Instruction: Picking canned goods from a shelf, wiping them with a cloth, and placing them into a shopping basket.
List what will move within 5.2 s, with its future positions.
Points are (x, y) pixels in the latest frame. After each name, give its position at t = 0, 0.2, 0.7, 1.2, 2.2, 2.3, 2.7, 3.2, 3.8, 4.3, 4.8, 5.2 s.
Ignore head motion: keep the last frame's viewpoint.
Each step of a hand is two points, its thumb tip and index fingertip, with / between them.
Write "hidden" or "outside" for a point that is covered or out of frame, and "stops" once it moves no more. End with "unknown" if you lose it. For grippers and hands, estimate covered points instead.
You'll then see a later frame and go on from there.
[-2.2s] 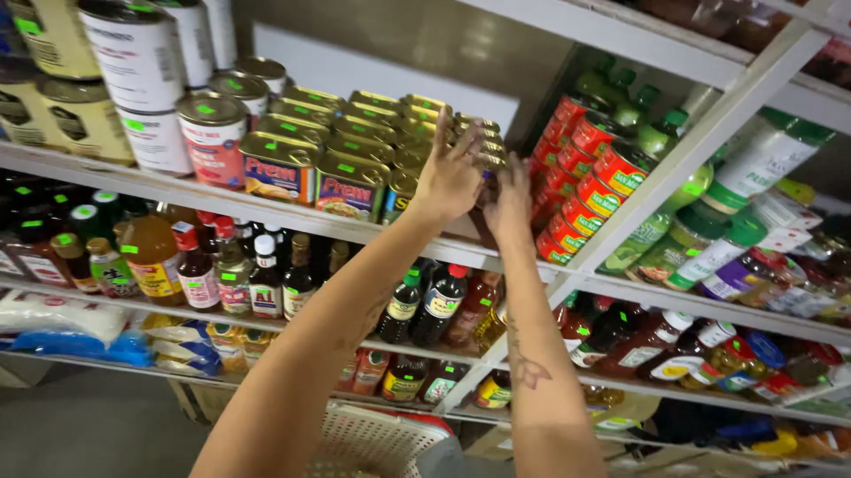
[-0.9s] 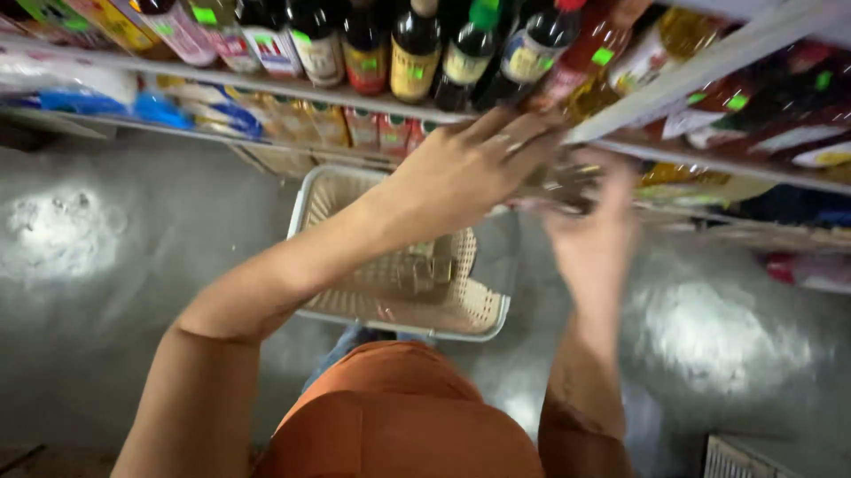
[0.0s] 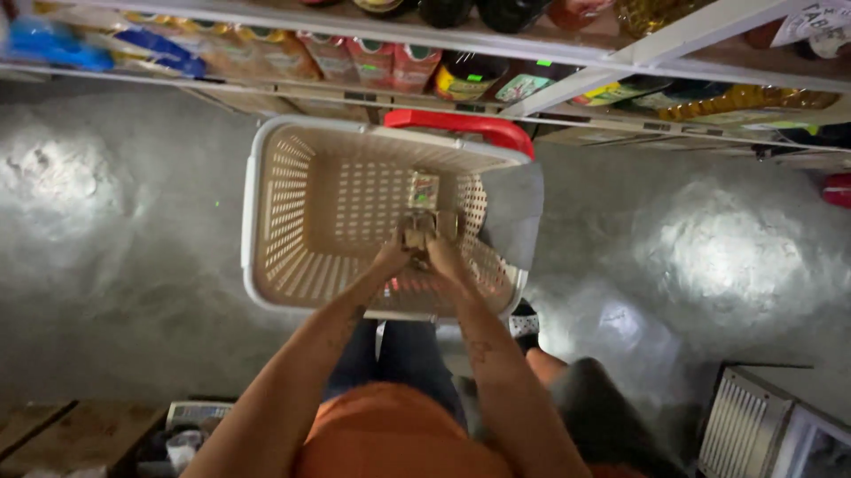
grey cloth: (512, 219) (512, 219) (512, 225) outside hidden hidden hidden outside (465, 280) (451, 264) (440, 250) hidden
stack of purple gold-topped tins: (418, 234) (423, 241) (422, 253) stops
stack of purple gold-topped tins: hidden hidden hidden hidden hidden hidden hidden (739, 100) (455, 206) (421, 211) (430, 216) (419, 210)
left hand: (420, 251)/(405, 221) (422, 258)/(406, 230) (463, 199)/(468, 189) unknown
right hand: (424, 236)/(425, 223) (433, 237)/(433, 219) (523, 199)/(535, 185) unknown

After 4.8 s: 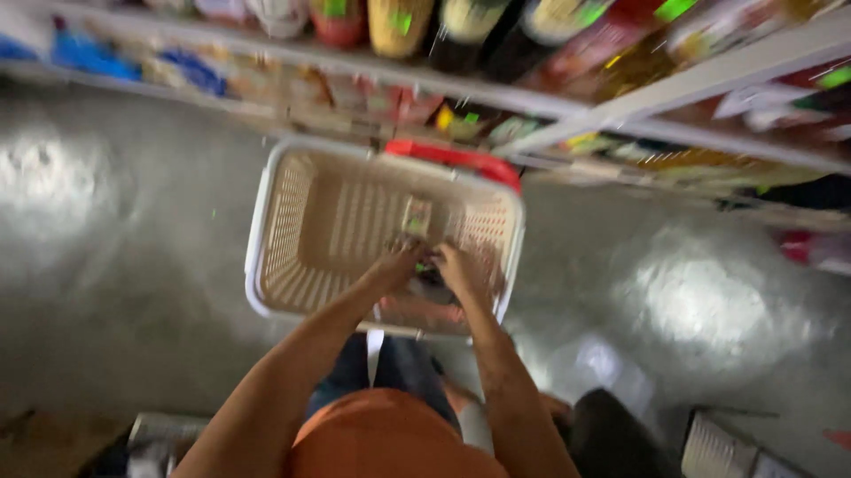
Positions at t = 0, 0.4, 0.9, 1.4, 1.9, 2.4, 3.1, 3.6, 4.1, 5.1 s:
grey cloth: (432, 285) (636, 146) outside outside outside outside (492, 309) (402, 294) (411, 289) outside
bunch of purple gold-topped tins: hidden hidden outside outside outside hidden (469, 194) (378, 252) (370, 258) hidden
left hand: (410, 271)/(427, 253) (592, 106)/(667, 31) outside outside outside unknown
right hand: (433, 257)/(436, 248) (691, 7)/outside outside outside outside unknown

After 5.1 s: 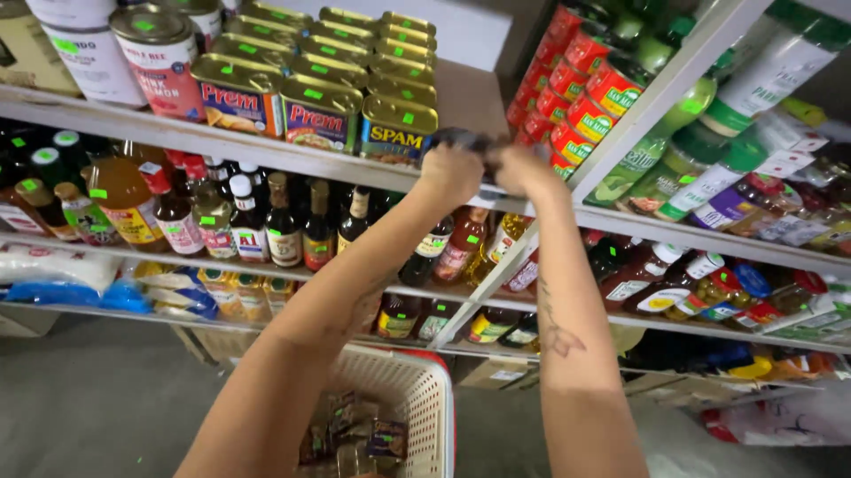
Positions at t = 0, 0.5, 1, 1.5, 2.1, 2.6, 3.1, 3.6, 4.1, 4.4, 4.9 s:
grey cloth: (465, 146) (467, 125) (458, 105) (453, 88) (467, 116) (499, 177) (486, 140) (462, 106) (454, 98) (460, 110) (508, 192)
left hand: (471, 168)/(470, 163) (484, 149)/(479, 148) (448, 111)/(445, 110) (442, 130)/(440, 129) (484, 130)/(481, 130) (495, 136)/(494, 138) (496, 153)/(495, 146) (481, 131)/(478, 133) (479, 118)/(476, 120) (480, 127)/(477, 130) (494, 151)/(492, 152)
right hand: (508, 167)/(485, 151) (488, 157)/(476, 151) (472, 113)/(477, 128) (467, 103)/(470, 120) (487, 114)/(485, 135) (523, 155)/(516, 158) (509, 148)/(504, 151) (479, 102)/(473, 110) (479, 100)/(478, 106) (487, 117)/(486, 116) (519, 171)/(518, 165)

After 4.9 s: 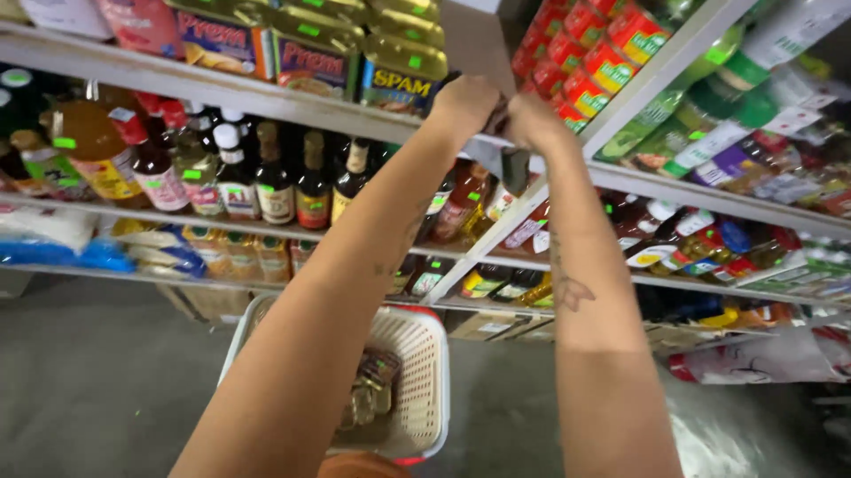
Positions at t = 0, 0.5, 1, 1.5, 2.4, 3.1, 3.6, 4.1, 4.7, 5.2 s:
grey cloth: (499, 153) (461, 288) (360, 347) (358, 334) (380, 324) (354, 386) (378, 349) (391, 363) (377, 316) (372, 244)
white corned beef can: hidden hidden (330, 323) (350, 338) (335, 331) (355, 346) (359, 336) (337, 354) (332, 283) (358, 281)
left hand: (485, 103)/(483, 105) (411, 290)/(422, 265) (353, 364)/(354, 357) (346, 338)/(341, 336) (338, 349)/(322, 314) (314, 395)/(309, 362) (352, 360)/(353, 331) (353, 375)/(354, 347) (347, 312)/(327, 265) (369, 291)/(346, 237)
right hand: (512, 128)/(511, 120) (501, 282)/(506, 257) (372, 350)/(372, 342) (347, 336)/(372, 311) (376, 313)/(380, 294) (369, 389)/(362, 376) (383, 349)/(409, 337) (395, 360)/(407, 346) (378, 296)/(387, 275) (361, 231)/(364, 199)

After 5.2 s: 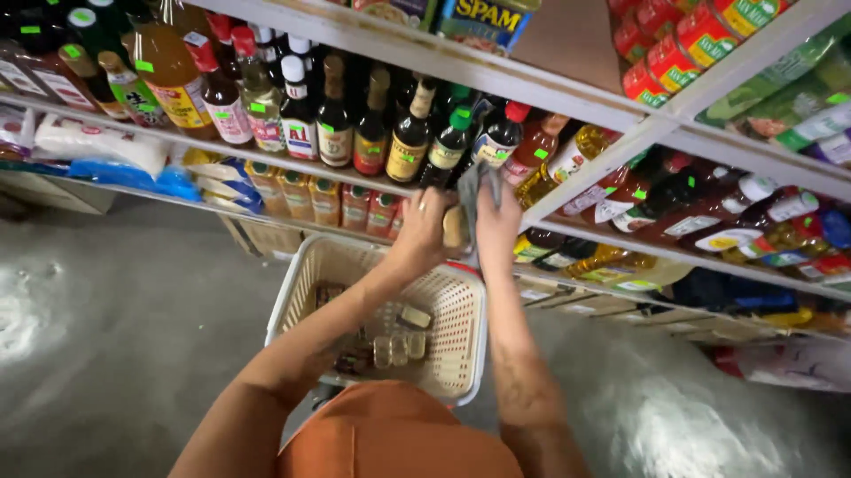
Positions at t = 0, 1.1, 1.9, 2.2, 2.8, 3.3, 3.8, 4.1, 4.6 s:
grey cloth: (476, 199) (503, 213) (547, 201) (514, 210) (509, 213) (522, 233) (566, 216) (541, 190) (584, 187)
white corned beef can: (453, 228) (475, 167) (490, 200) (480, 198) (496, 188) (487, 158) (524, 183) (512, 194) (513, 185)
left hand: (458, 239)/(448, 191) (473, 153)/(480, 149) (504, 197)/(475, 152) (488, 164)/(472, 152) (511, 167)/(510, 155) (504, 153)/(456, 105) (538, 215)/(518, 162) (521, 220)/(512, 160) (523, 180)/(503, 152)
right hand: (469, 188)/(476, 162) (514, 219)/(548, 183) (560, 192)/(563, 164) (513, 210)/(528, 184) (527, 207)/(544, 174) (545, 219)/(531, 199) (590, 203)/(582, 183) (542, 189)/(560, 181) (580, 190)/(588, 181)

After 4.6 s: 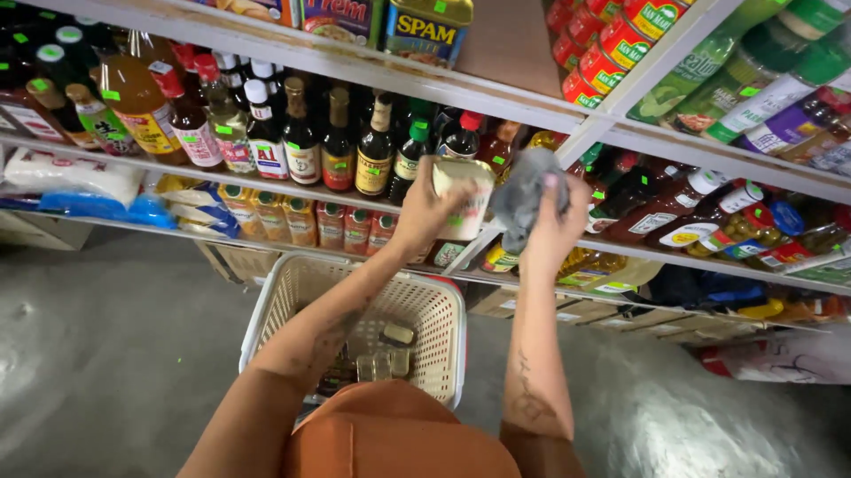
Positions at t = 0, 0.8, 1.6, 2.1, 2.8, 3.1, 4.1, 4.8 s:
grey cloth: (527, 194) (492, 252) (563, 116) (545, 128) (530, 145) stops
white corned beef can: (461, 197) (467, 187) (600, 26) (575, 57) (575, 56) (575, 54) (567, 38) (564, 31)
left hand: (470, 191)/(452, 168) (448, 156)/(461, 161) (589, 62)/outside (561, 82)/(546, 33) (551, 92)/(538, 42) (549, 94)/(536, 44) (539, 53)/(528, 39) (535, 56)/(526, 56)
right hand: (522, 197)/(530, 188) (505, 234)/(506, 239) (586, 78)/(634, 59) (572, 92)/(582, 92) (574, 98)/(590, 84) (572, 99)/(587, 86) (556, 80)/(564, 74) (557, 72)/(560, 68)

